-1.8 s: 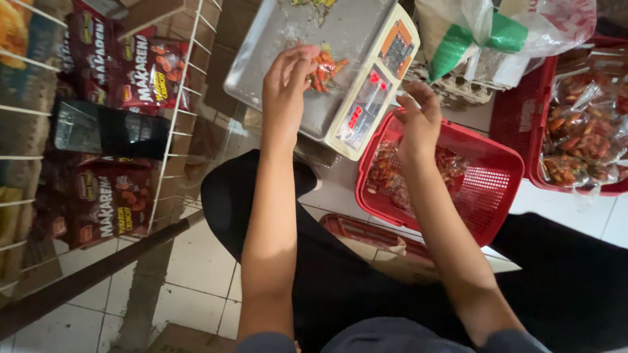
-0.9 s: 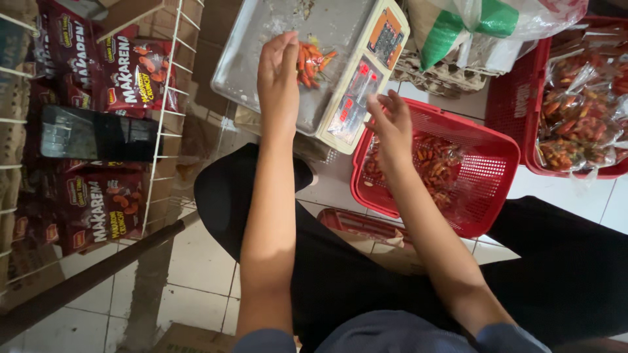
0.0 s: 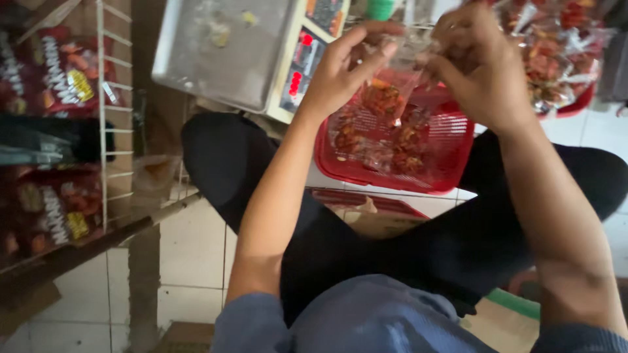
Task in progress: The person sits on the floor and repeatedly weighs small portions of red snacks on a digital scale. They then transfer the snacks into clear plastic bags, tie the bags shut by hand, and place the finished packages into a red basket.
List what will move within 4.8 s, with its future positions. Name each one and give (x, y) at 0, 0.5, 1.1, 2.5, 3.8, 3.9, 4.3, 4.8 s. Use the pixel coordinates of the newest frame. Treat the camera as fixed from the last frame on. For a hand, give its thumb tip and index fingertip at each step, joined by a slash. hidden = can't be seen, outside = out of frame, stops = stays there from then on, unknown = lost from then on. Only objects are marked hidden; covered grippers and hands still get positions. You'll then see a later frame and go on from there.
small clear bag of red and orange chilies: (384, 95) (397, 94) (394, 83) (410, 86) (450, 111) (448, 108) (393, 65) (405, 75)
left hand: (390, 55)/(398, 36) (381, 50)/(379, 48) (379, 61)/(380, 52) (438, 73)/(441, 43) (450, 71)/(450, 97) (448, 68)/(454, 90) (363, 35)/(367, 51) (376, 39)/(378, 57)
right hand: (426, 56)/(438, 31) (423, 84)/(424, 75) (418, 94)/(427, 83) (433, 73)/(433, 57) (499, 29)/(496, 26) (494, 27)/(491, 24) (391, 132)/(412, 67) (400, 105)/(418, 49)

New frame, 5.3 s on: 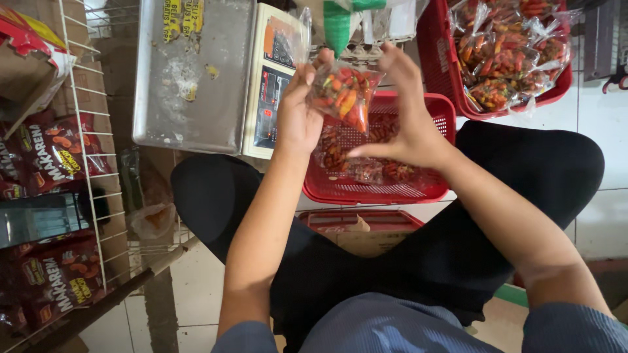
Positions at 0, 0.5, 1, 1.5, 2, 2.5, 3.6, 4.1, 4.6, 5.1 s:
small clear bag of red and orange chilies: (345, 93) (355, 103) (361, 106) (358, 127) (377, 141) (378, 131) (379, 72) (372, 84) (385, 118) (377, 111)
left hand: (310, 74)/(309, 84) (329, 79)/(328, 89) (330, 75)/(332, 94) (360, 88)/(368, 104) (396, 118)/(400, 117) (390, 111)/(380, 107) (339, 90)/(339, 85) (334, 86)/(335, 78) (363, 93)/(363, 90) (378, 96)/(370, 88)
right hand: (359, 145)/(390, 58) (384, 100)/(394, 60) (389, 93)/(365, 95) (390, 97)/(397, 69) (399, 87)/(391, 96) (408, 88)/(399, 97) (356, 105)/(357, 104) (367, 124)/(351, 111) (377, 112)/(374, 94) (394, 82)/(393, 77)

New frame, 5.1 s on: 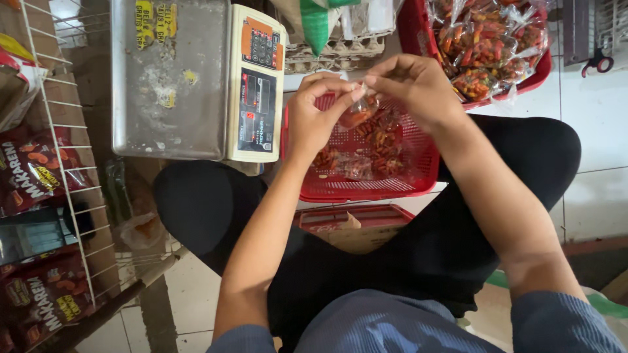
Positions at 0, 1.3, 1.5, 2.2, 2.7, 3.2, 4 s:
small clear bag of red and orange chilies: (359, 111) (366, 124) (364, 117) (358, 121) (360, 133) (364, 137) (374, 125)
left hand: (358, 95)/(351, 88) (362, 110)/(359, 100) (358, 100)/(353, 91) (356, 100)/(358, 92) (359, 117)/(356, 112) (363, 119)/(361, 113) (370, 109)/(368, 102)
right hand: (374, 80)/(373, 75) (374, 108)/(369, 100) (368, 102)/(368, 95) (372, 102)/(366, 93) (379, 121)/(373, 104) (378, 118)/(376, 101) (375, 91)/(380, 87)

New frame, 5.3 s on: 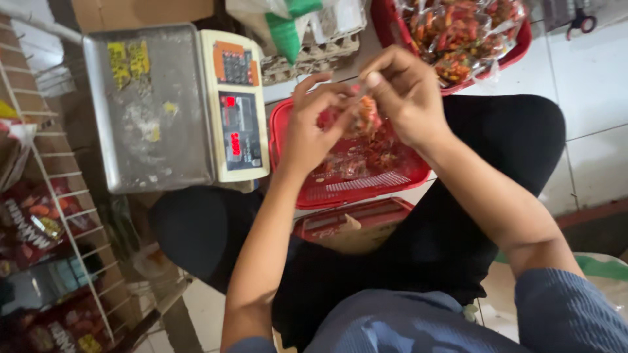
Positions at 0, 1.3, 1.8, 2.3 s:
left hand: (357, 112)/(351, 108) (318, 99)/(335, 102) (315, 116)/(325, 114) (290, 120)/(297, 114)
right hand: (367, 77)/(366, 78) (424, 54)/(415, 56) (366, 89)/(359, 79) (344, 171)/(345, 150)

